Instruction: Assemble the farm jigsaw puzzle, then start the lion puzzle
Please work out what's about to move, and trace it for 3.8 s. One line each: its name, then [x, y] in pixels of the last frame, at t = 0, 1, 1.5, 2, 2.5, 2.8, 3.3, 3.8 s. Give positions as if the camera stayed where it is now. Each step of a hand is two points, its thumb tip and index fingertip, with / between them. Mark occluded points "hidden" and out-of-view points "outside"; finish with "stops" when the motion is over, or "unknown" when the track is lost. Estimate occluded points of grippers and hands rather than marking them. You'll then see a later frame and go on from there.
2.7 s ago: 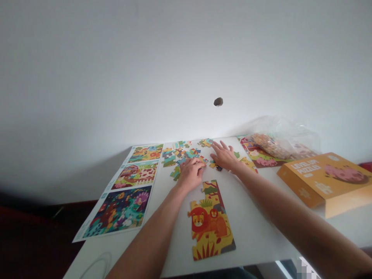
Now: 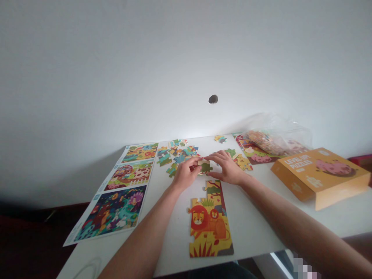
green treetop corner puzzle piece: [231, 153] [231, 153] [231, 153] [231, 153] [231, 153] [230, 153] [218, 152] [206, 165]
left hand: [201, 167]/[203, 160] [195, 164]/[198, 160] [200, 166]/[204, 163] [199, 165]/[201, 160] [198, 166]/[202, 157] [200, 169]/[200, 168] [197, 166]/[202, 161] [201, 163]/[200, 158]
right hand: [209, 174]/[204, 159] [214, 179]/[210, 164] [210, 166]/[209, 167] [214, 170]/[218, 174] [216, 163]/[215, 159] [231, 158]/[234, 148] [225, 158]/[222, 149] [214, 162]/[213, 156]

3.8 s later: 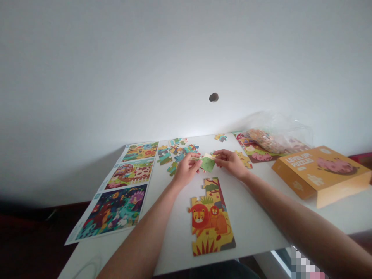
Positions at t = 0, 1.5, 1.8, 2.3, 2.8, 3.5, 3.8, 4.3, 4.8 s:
assembled lion puzzle section: [212, 218] [212, 218] [212, 218] [212, 218] [212, 218] [212, 217] [218, 217] stops
green treetop corner puzzle piece: [208, 164] [211, 173] [211, 173] [210, 173] [210, 173] [211, 175] [214, 174] [215, 173] [215, 171]
left hand: [201, 162]/[201, 157] [209, 183]/[209, 174] [209, 182]/[210, 179] [207, 185]/[208, 181] [206, 186]/[208, 166] [191, 165]/[197, 163] stops
right hand: [215, 160]/[214, 155] [215, 167]/[213, 167] [213, 170]/[212, 167] [211, 171]/[210, 168] [220, 168]/[212, 168] [211, 191]/[205, 182] [214, 190]/[209, 183] [216, 189]/[209, 181] [222, 161]/[225, 156]

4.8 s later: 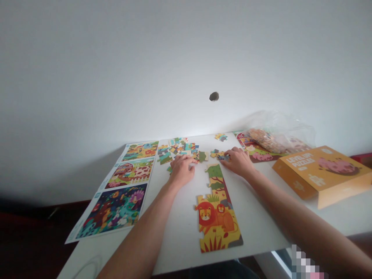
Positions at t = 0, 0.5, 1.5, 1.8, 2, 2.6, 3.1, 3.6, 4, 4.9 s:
turquoise and green edge puzzle piece: hidden hidden hidden hidden hidden hidden hidden hidden [209, 159] [199, 161]
yellow patterned puzzle pieces: [239, 160] [236, 160] [231, 157] [226, 153] [223, 152] [224, 150] [226, 148] stops
left hand: [192, 166]/[197, 164] [193, 166]/[198, 163] [192, 166]/[191, 157] [190, 161]/[190, 155] [185, 158]/[181, 153] [179, 145]/[176, 145] [181, 142]/[173, 142] [194, 155]/[198, 153] [203, 162]/[205, 156] [195, 169]/[196, 155]
right hand: [222, 160]/[225, 155] [239, 154]/[237, 149] [228, 160]/[234, 154] [223, 158]/[226, 149] [220, 157]/[220, 149] [220, 154]/[218, 150] [220, 153]/[219, 151] [220, 153]/[217, 150] [213, 157]/[210, 152] [216, 166]/[211, 158]

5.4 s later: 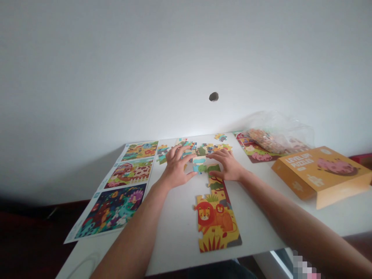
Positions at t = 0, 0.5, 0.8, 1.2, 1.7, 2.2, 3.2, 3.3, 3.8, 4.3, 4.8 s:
turquoise and green edge puzzle piece: [199, 164] [198, 172] [199, 172] [200, 172] [203, 170] [203, 171] [202, 171] [202, 171] [202, 171] [201, 173] [200, 173]
left hand: [196, 172]/[197, 157] [196, 180]/[201, 167] [197, 178]/[201, 166] [198, 177]/[202, 166] [199, 175]/[202, 172] [198, 176]/[204, 174] [197, 177]/[207, 174] [197, 177]/[207, 174] [197, 177]/[207, 176] [197, 177]/[203, 172] [199, 177]/[204, 172]
right hand: [211, 174]/[206, 156] [213, 175]/[208, 162] [214, 174]/[209, 163] [214, 174]/[208, 163] [214, 174]/[208, 164] [214, 175]/[208, 166] [213, 175]/[207, 169] stops

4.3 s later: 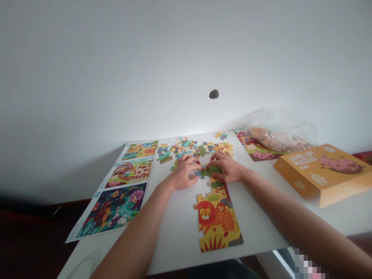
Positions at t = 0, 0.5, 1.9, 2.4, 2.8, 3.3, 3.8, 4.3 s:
left hand: [197, 176]/[204, 171] [199, 176]/[205, 171] [183, 167]/[197, 159] [182, 168]/[198, 159] [188, 170]/[206, 165] [190, 168]/[204, 163] [194, 166]/[203, 163] [197, 169]/[206, 153]
right hand: [212, 177]/[206, 169] [209, 177]/[206, 167] [223, 155]/[217, 147] [218, 158]/[219, 158] [218, 156]/[218, 152] [218, 156]/[219, 148] [219, 155]/[219, 145] [214, 156]/[215, 145]

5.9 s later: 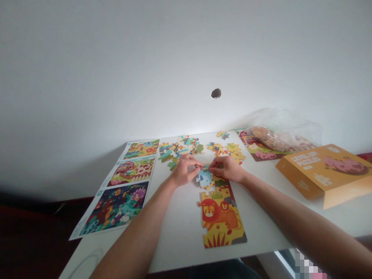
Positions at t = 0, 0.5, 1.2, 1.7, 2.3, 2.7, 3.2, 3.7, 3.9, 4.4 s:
left hand: [201, 168]/[205, 167] [200, 170]/[204, 170] [195, 166]/[199, 170] [199, 167]/[202, 169] [199, 167]/[205, 168] [202, 169]/[204, 171] [203, 175]/[203, 176] [202, 176]/[202, 177] stops
right hand: [210, 170]/[210, 171] [210, 172]/[210, 172] [214, 174]/[210, 170] [209, 172]/[211, 175] [209, 175]/[216, 179] [208, 175]/[214, 177] [209, 176]/[211, 174] [215, 177]/[212, 177] stops

